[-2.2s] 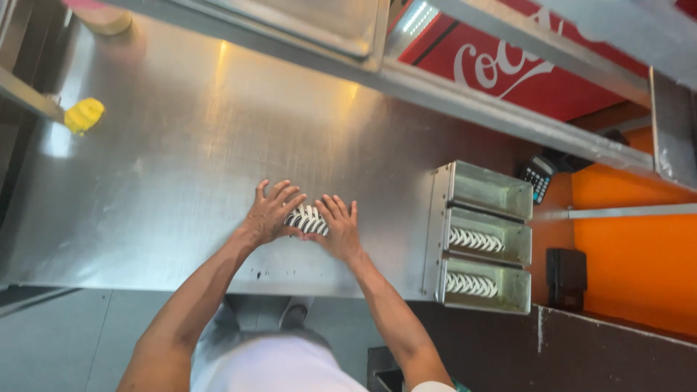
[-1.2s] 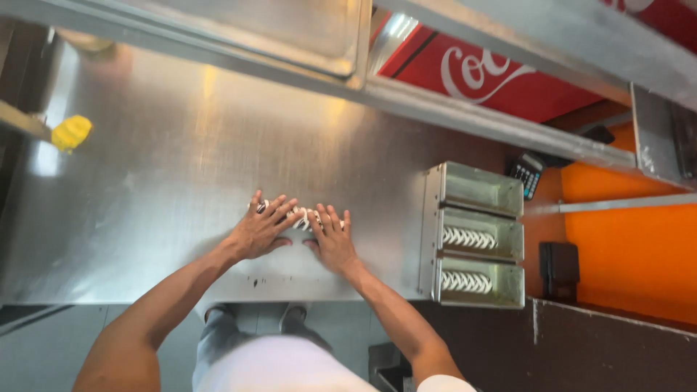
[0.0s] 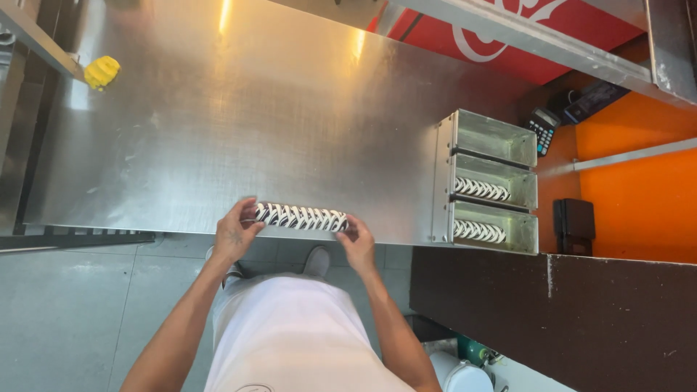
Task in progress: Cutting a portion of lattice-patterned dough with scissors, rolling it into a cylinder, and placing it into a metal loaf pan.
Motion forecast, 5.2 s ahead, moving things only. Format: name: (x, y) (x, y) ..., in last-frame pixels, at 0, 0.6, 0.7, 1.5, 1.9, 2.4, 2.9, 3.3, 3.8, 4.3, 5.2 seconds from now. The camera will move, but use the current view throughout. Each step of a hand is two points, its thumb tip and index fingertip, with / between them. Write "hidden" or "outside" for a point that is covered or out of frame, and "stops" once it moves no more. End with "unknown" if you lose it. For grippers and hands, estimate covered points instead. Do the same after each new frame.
lattice-patterned dough roll: (301, 218) (304, 215) (305, 209) (310, 181) (310, 181) (310, 181) (312, 182) (309, 180) (310, 179) (313, 175) (316, 182)
left hand: (264, 228)/(254, 202) (286, 231)/(288, 203) (288, 221)/(289, 197) (206, 215)/(203, 199) (211, 210)/(212, 196) (261, 192)/(251, 177) (276, 173)/(268, 164) (273, 173)/(269, 155) (311, 206)/(317, 177) (301, 208)/(319, 174) (278, 197)/(284, 157)
right hand: (338, 234)/(346, 217) (319, 229)/(317, 206) (321, 221)/(318, 202) (274, 234)/(277, 218) (262, 215)/(262, 215) (367, 187)/(370, 186) (356, 187)/(355, 189) (352, 186)/(352, 185) (313, 199)/(318, 175) (316, 190)/(321, 166) (345, 198)/(356, 167)

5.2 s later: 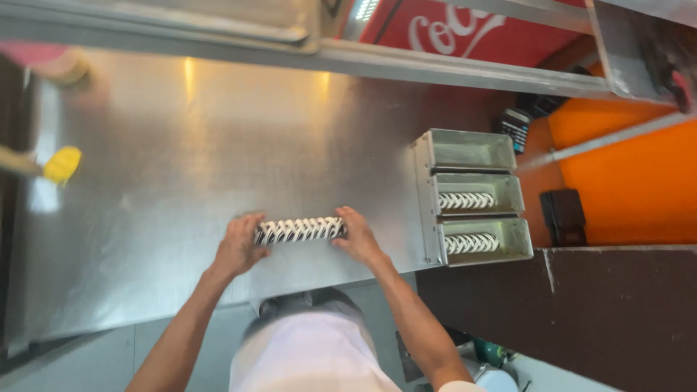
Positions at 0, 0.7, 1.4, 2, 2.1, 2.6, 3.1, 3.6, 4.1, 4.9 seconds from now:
lattice-patterned dough roll: (301, 230) (294, 228) (296, 228) (296, 229) (295, 230) (295, 229) (302, 225) (290, 228) (296, 228) (475, 150)
left hand: (265, 255)/(263, 215) (270, 232)/(262, 209) (296, 262)/(297, 225) (257, 238)/(244, 213) (252, 240)/(237, 216) (249, 249)/(236, 219) (276, 239)/(273, 215) (303, 244)/(303, 221) (280, 246)/(278, 217) (464, 158)/(461, 142)
right hand: (333, 242)/(338, 208) (329, 242)/(325, 216) (297, 258)/(301, 224) (334, 238)/(343, 207) (349, 234)/(355, 210) (348, 229)/(355, 213) (335, 241)/(340, 215) (337, 234)/(323, 218) (330, 230)/(320, 217) (487, 162)/(485, 145)

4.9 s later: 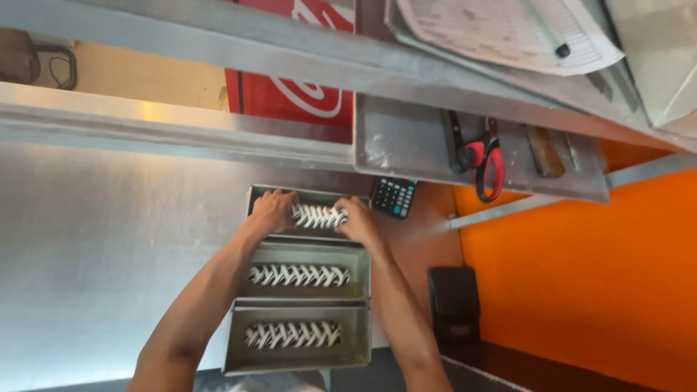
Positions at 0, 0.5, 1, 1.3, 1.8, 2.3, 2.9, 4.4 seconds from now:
left hand: (292, 225)/(294, 205) (265, 215)/(273, 205) (270, 219)/(272, 219) (271, 213)/(271, 216) (276, 209)/(282, 210) (290, 218)/(292, 227) (213, 251)/(213, 241) (255, 273)/(242, 286)
right hand: (336, 231)/(335, 209) (345, 234)/(338, 215) (345, 231)/(338, 222) (343, 228)/(339, 220) (347, 214)/(342, 201) (381, 300)/(384, 292) (384, 281)/(384, 274) (359, 272)/(361, 266)

